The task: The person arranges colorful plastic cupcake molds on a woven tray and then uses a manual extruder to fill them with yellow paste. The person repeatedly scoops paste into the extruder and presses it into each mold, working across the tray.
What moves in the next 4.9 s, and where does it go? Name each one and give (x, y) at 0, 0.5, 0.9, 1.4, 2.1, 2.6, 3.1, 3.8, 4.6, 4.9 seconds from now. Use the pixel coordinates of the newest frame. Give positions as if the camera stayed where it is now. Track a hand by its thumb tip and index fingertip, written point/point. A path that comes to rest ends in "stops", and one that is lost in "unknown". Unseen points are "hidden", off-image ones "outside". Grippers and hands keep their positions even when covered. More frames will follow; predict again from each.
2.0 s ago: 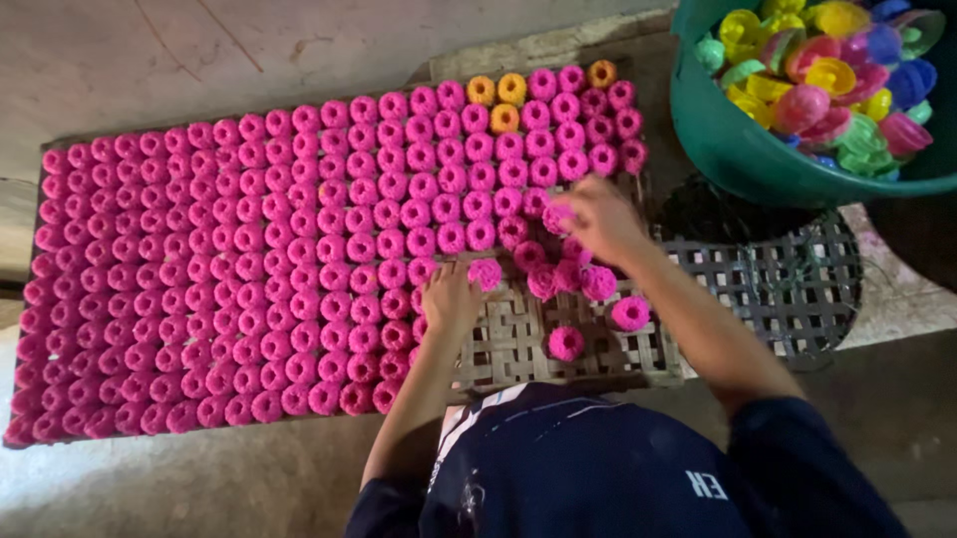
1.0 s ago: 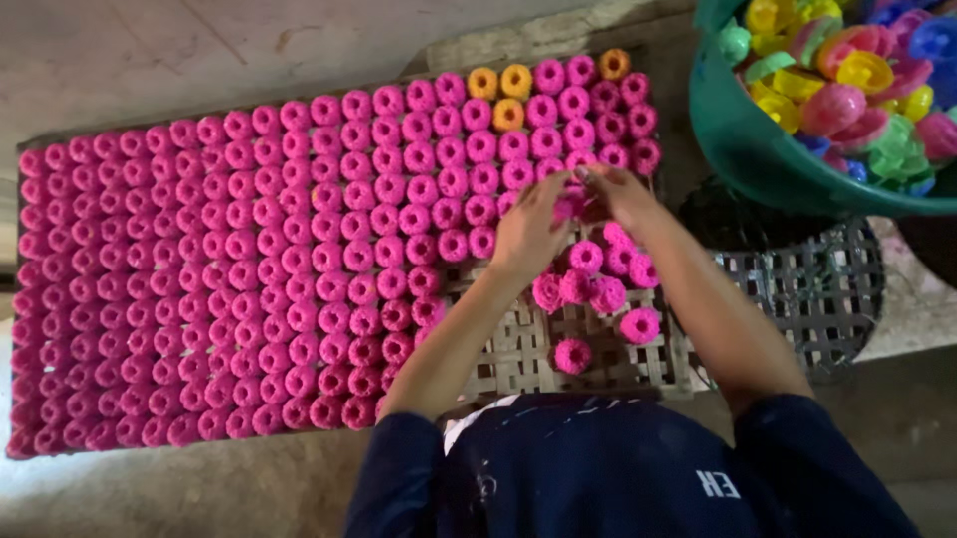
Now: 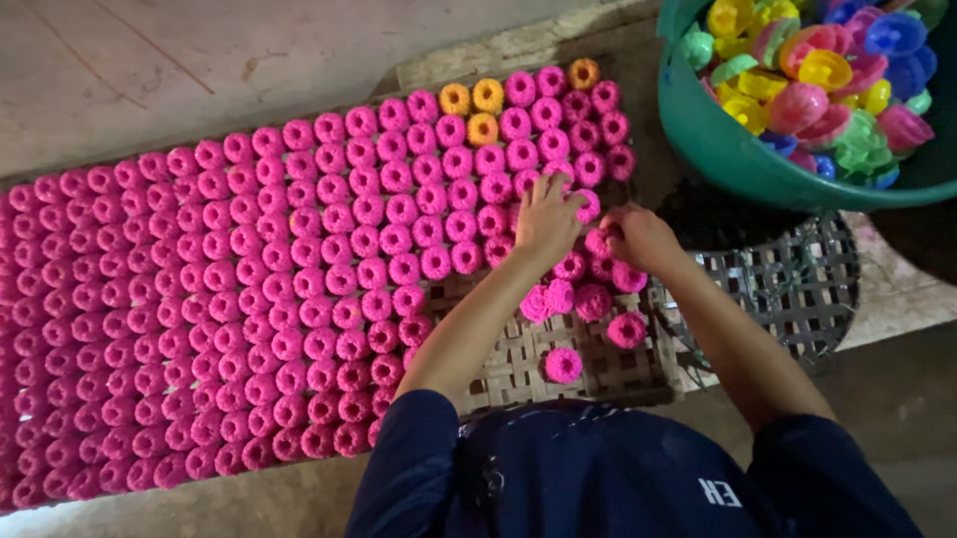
pink ring-shaped cake: (559, 296) (559, 296) (559, 296) (559, 296) (559, 296) (559, 296) (559, 296) (559, 296) (552, 292) (525, 279)
pink ring-shaped cake: (535, 302) (535, 302) (535, 302) (535, 302) (535, 302) (535, 302) (535, 302) (535, 302) (526, 294) (470, 292)
pink ring-shaped cake: (601, 241) (622, 211) (618, 197) (619, 194) (619, 194) (619, 194) (619, 194) (619, 194) hidden hidden
pink ring-shaped cake: (570, 266) (570, 266) (570, 266) (528, 276) (503, 243) (510, 245) hidden hidden hidden hidden
pink ring-shaped cake: (603, 266) (603, 266) (603, 266) (552, 244) (537, 247) (537, 247) (537, 247) (537, 247) hidden hidden
pink ring-shaped cake: (630, 275) (630, 275) (630, 275) (630, 275) (630, 275) (630, 275) (626, 270) (622, 264) (659, 183) (659, 183)
left hand: (576, 223)/(583, 203) (583, 231)/(585, 207) (552, 222)/(561, 211) (521, 292)/(525, 272) (527, 240)/(514, 225) (511, 241)/(496, 232) (526, 260)/(533, 242) (536, 253)/(540, 239) (537, 300)/(519, 275) (485, 309)/(471, 274)
right hand: (610, 237)/(608, 226) (622, 212)/(634, 193) (616, 211)/(627, 192) (555, 243)/(561, 225) (575, 237)/(572, 213) (569, 238)/(576, 225) (597, 251)/(607, 239) (626, 259)/(626, 248) (568, 287)/(556, 263) (536, 278)/(539, 256)

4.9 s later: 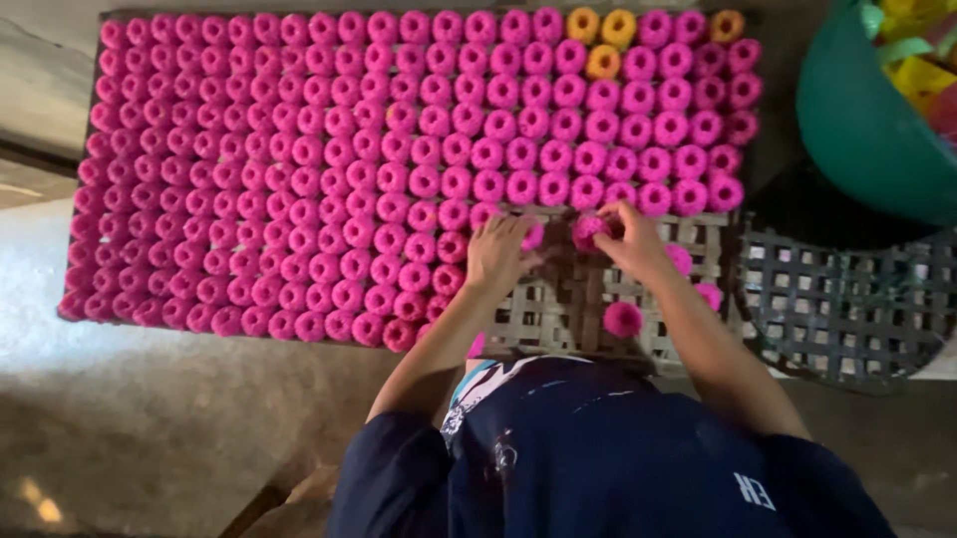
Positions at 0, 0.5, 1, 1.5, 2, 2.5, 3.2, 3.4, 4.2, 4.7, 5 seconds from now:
round woven tray with green strings: (848, 291) (848, 291) (848, 291) (848, 291) (848, 291) (848, 291) (848, 291) (848, 291) (848, 291) (848, 291) (819, 322)
pink ring-shaped cake: (622, 318) (622, 318) (622, 318) (622, 318) (622, 318) (637, 216) (624, 204) stops
pink ring-shaped cake: (706, 297) (706, 297) (706, 297) (706, 297) (706, 297) (706, 297) (755, 248) (713, 243) (564, 254) (445, 255) (445, 255)
pink ring-shaped cake: (676, 260) (676, 260) (676, 260) (666, 212) (581, 223) (573, 230) (573, 230) (573, 230) (573, 230) (573, 230) hidden
pink ring-shaped cake: (591, 232) (608, 219) (614, 193) (622, 177) stops
pink ring-shaped cake: (529, 233) (564, 216) (571, 203) (577, 194) (577, 194) (577, 194) (577, 194) (577, 194) hidden hidden hidden
left hand: (535, 256)/(529, 216) (561, 215)/(556, 199) (565, 198)/(562, 189) (553, 212)/(555, 203) (563, 223)/(561, 211) (564, 227)/(559, 216) (549, 216)/(546, 205) (543, 205)/(540, 193) (578, 209)/(577, 195) (732, 200)/(712, 160) (779, 86)/(758, 79)
right hand: (596, 236)/(604, 214) (614, 214)/(628, 206) (625, 208)/(632, 193) (647, 235)/(667, 217) (622, 248)/(625, 231) (625, 247)/(637, 230) (744, 269)/(758, 258) (684, 277)/(716, 265) (553, 261)/(567, 249) (792, 322)/(793, 314) (789, 322)/(798, 317)

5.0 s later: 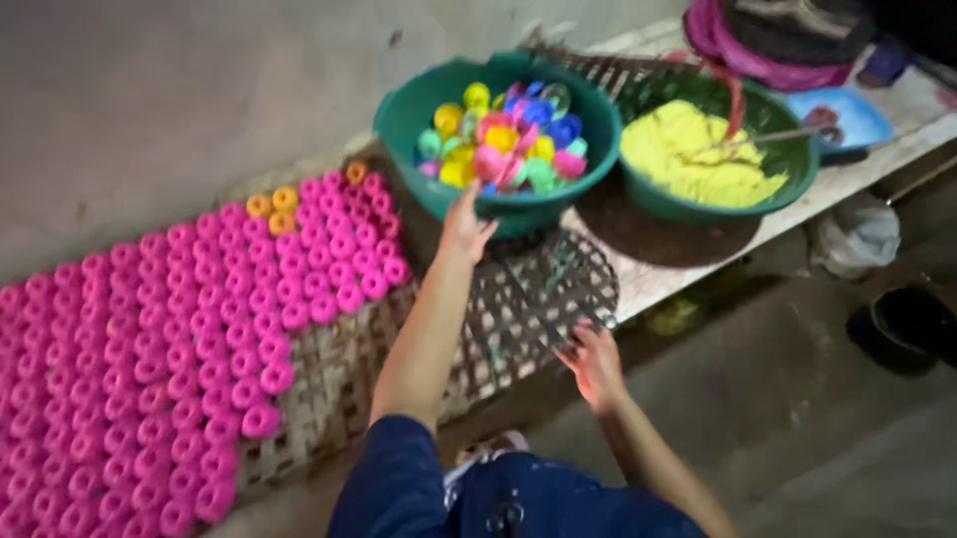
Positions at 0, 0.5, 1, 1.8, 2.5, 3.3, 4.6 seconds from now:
round woven tray with green strings: (531, 302) outside outside outside (880, 11) stops
round woven tray with red and white strings: (606, 69) (606, 69) (595, 47) (650, 3) (439, 370) (625, 208) (440, 260)
green bowl of yellow paste: (710, 146) (710, 146) (710, 146) (710, 146) (723, 168) (692, 218) (624, 292)
left hand: (472, 180)/(469, 183) (538, 165)/(523, 138) (600, 45)/(608, 54) (694, 107)/(656, 76) (608, 478)/(544, 477) (647, 341)/(615, 307) (477, 377)/(438, 345)
right hand: (578, 327)/(583, 321) outside outside outside (752, 144)/(732, 138) (580, 76)/(570, 89) (656, 229)/(644, 196)

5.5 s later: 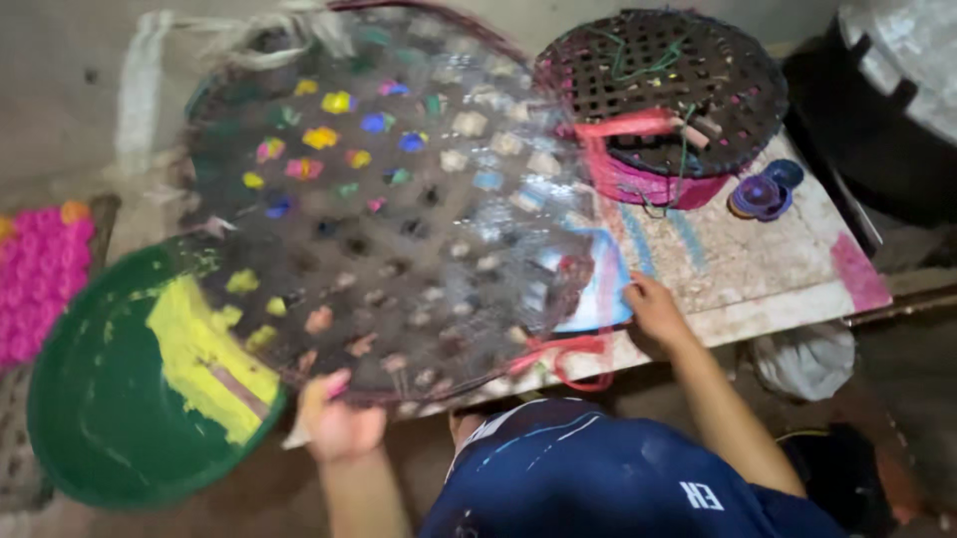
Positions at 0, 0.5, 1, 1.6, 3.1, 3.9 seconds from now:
round woven tray with red and white strings: (386, 202) (556, 266) stops
left hand: (335, 386)/(331, 329) (551, 372)/(527, 338) (424, 361)/(439, 327) (259, 305)/(301, 238) (171, 294)/(229, 235) (184, 306)/(223, 228)
right hand: (626, 291)/(622, 282) (671, 233)/(651, 229) (758, 195)/(756, 187) (398, 289)/(394, 270) (363, 233)/(354, 231) (362, 266)/(359, 265)

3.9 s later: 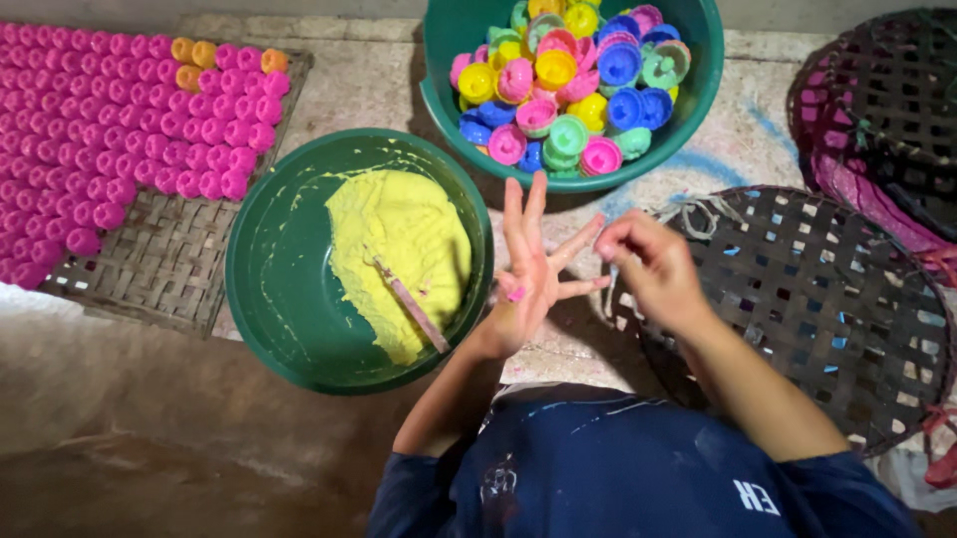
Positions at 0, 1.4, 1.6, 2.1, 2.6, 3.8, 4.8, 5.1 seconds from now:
bunch of colorful plastic molds: hidden hidden hidden hidden hidden (583, 54) (591, 54) (597, 34)
left hand: (508, 279)/(511, 174) (544, 262)/(542, 191) (529, 259)/(533, 188) (444, 260)/(472, 191) (450, 247)/(468, 202) (516, 170)/(532, 155) (611, 52)/outside (609, 28)/outside
right hand: (605, 248)/(603, 246) (574, 262)/(572, 254) (572, 268)/(568, 255) (606, 232)/(609, 214) (621, 210)/(595, 200) (627, 120)/(635, 65) (608, 90)/(606, 22) (610, 63)/outside

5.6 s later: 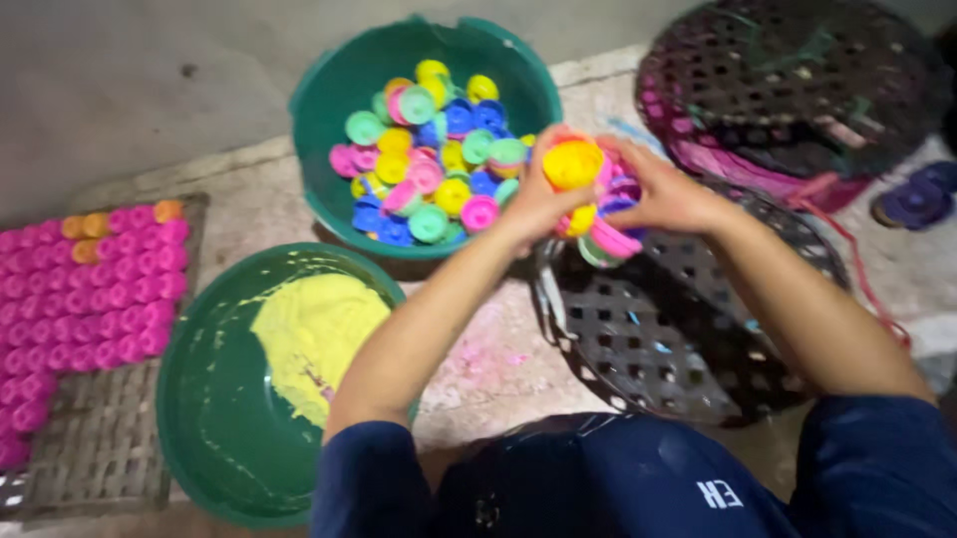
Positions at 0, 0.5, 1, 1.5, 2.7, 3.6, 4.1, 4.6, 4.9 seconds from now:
bunch of colorful plastic molds: (589, 194) (681, 299) hidden hidden hidden hidden hidden hidden hidden
pink plastic mold: hidden (712, 338) (836, 359) (836, 359) (836, 359) (836, 359) (836, 359) (821, 387) (803, 364)
yellow plastic mold: hidden hidden (891, 336) (891, 336) (891, 336) (891, 336) (891, 336) outside outside
yellow plastic mold: hidden hidden (765, 314) (765, 314) (765, 314) (712, 300) (714, 302) (716, 319) (716, 319)
yellow plastic mold: hidden hidden (667, 277) (667, 277) (732, 216) (844, 252) stops
pink plastic mold: hidden hidden (839, 264) (721, 265) (776, 215) stops
pink plastic mold: hidden hidden (748, 271) (748, 271) (748, 271) (793, 244) (877, 238) stops
pink plastic mold: hidden hidden (843, 301) (843, 301) (843, 301) (807, 272) (796, 263) (835, 251) (835, 251)
left hand: (598, 193)/(563, 128) (661, 284)/(655, 250) (577, 300)/(546, 277) (583, 345)/(539, 336) (704, 271)/(677, 223) (683, 299)/(686, 290) (708, 335)/(711, 318) (703, 375)/(710, 366) (684, 354)/(685, 339)
right hand: (606, 226)/(594, 142) (711, 317)/(694, 259) (748, 239)/(748, 250) (683, 260)/(676, 246) (706, 236)/(716, 235) (723, 236)/(715, 223) (774, 256)/(769, 245) (759, 326)/(753, 314) (736, 356)/(738, 342)

